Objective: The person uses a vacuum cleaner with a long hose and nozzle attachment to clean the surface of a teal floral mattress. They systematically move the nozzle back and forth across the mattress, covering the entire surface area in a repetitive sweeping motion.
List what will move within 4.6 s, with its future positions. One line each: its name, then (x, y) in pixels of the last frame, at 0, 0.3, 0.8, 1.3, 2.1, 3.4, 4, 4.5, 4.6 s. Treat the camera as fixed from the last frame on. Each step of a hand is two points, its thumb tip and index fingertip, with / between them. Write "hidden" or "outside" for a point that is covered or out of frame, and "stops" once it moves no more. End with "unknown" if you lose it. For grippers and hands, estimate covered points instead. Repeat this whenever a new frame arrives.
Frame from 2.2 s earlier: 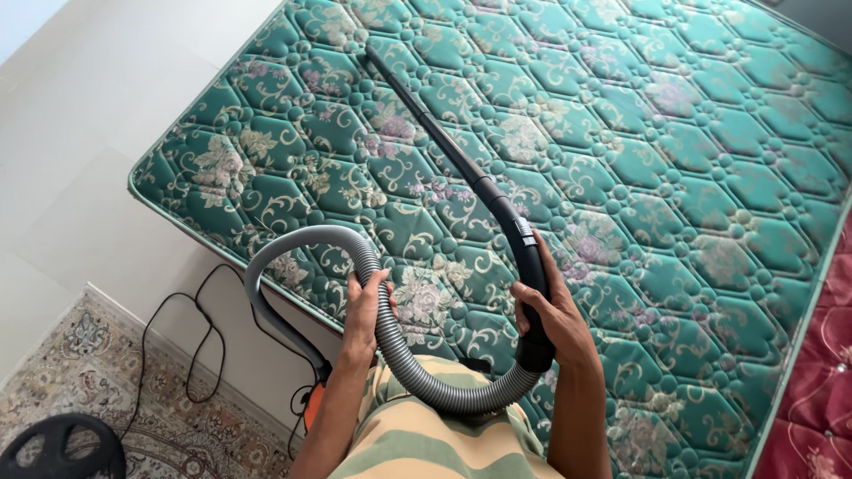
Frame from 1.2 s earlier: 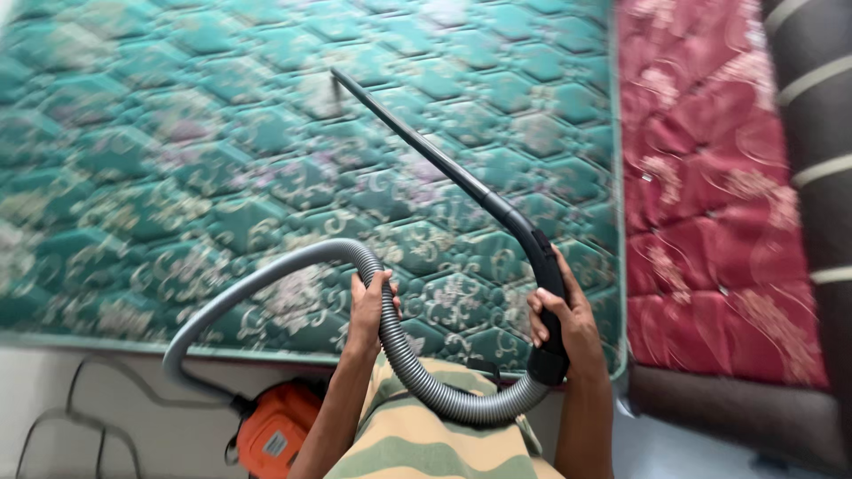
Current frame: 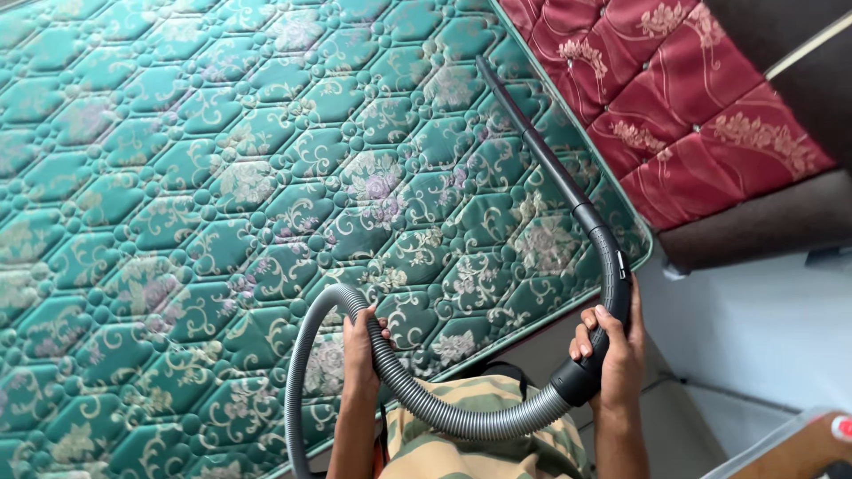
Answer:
black vacuum wand with nozzle: (575, 197) (576, 193) (555, 133) (557, 95) (563, 148) (581, 223) (576, 130) (562, 96) (562, 100)
grey ribbed vacuum hose: (365, 317) (357, 318) (356, 325) (385, 340) (371, 349) (358, 367) (368, 358) (379, 363) (379, 362)
left hand: (370, 307)/(367, 310) (359, 299)/(361, 298) (365, 313)/(360, 315) (388, 323)/(384, 328) (375, 332)/(375, 332) (365, 354)/(364, 354) (370, 343)/(371, 344) (376, 343)/(378, 349) (375, 343)/(379, 348)
right hand: (600, 311)/(628, 268) (582, 298)/(615, 257) (551, 216)/(582, 173) (554, 171)/(579, 129) (560, 227)/(589, 188) (575, 311)/(610, 272) (570, 212)/(599, 169) (552, 181)/(585, 138) (553, 184)/(581, 141)

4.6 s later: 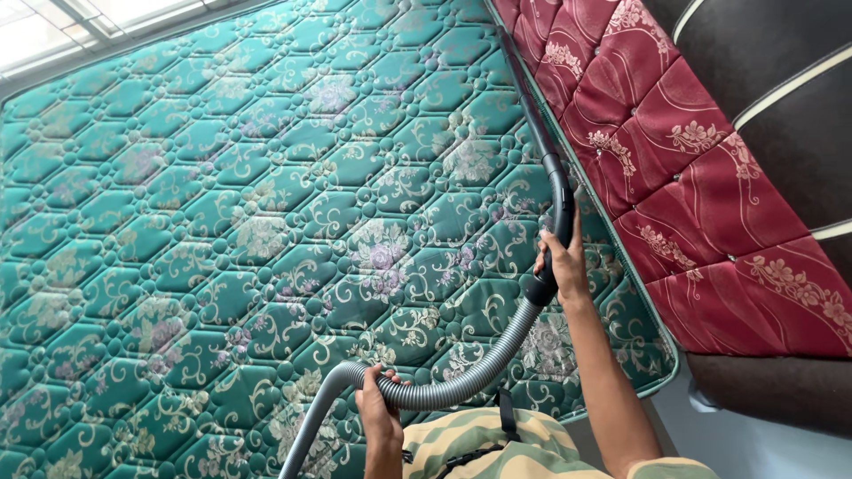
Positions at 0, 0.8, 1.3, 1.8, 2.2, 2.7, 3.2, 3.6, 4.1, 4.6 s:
black vacuum wand with nozzle: (552, 162) (549, 197) (569, 244) (583, 309) (558, 287) (563, 249) (571, 211) (552, 214) (420, 272) (262, 384)
grey ribbed vacuum hose: (378, 383) (359, 363) (359, 379) (355, 398) (347, 413) (358, 391) (387, 393) (383, 419) outside outside
left hand: (375, 365)/(379, 370) (358, 342)/(360, 346) (366, 366)/(365, 367) (366, 386)/(365, 386) (359, 399)/(356, 397) (374, 387)/(371, 384) (403, 384)/(396, 383) (402, 409)/(393, 408) outside/(323, 478) outside
right hand: (542, 234)/(571, 198) (540, 268)/(569, 234) (559, 318)/(590, 288) (567, 391)/(605, 361) (543, 363)/(579, 327) (548, 323)/(583, 285) (563, 281)/(592, 244) (541, 288)/(569, 243) (450, 354)/(456, 295) (339, 454)/(322, 384)

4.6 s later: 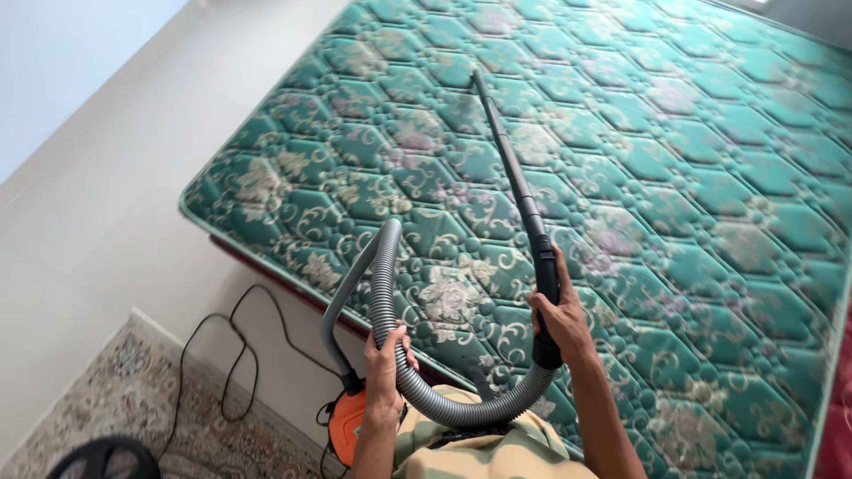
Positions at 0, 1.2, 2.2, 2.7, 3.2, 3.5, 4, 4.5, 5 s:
black vacuum wand with nozzle: (526, 208) (514, 216) (466, 203) (450, 206) (474, 229) (456, 229) (437, 249) (390, 285) (360, 313)
grey ribbed vacuum hose: (383, 313) (396, 313) (372, 301) (364, 299) (358, 329) (363, 333) (352, 344) (351, 340) (331, 314)
left hand: (401, 328)/(400, 323) (420, 327)/(417, 332) (395, 311)/(393, 315) (383, 307)/(381, 312) (382, 336)/(384, 340) (386, 345)/(388, 349) (368, 358)/(365, 363) (366, 353)/(365, 354) (381, 371)/(381, 356)
right hand: (531, 299)/(558, 246) (560, 311)/(572, 252) (504, 285)/(519, 232) (499, 288)/(513, 243) (543, 317)/(552, 275) (517, 313)/(523, 268) (477, 327)/(484, 304) (408, 334)/(408, 324) (377, 362)/(383, 358)

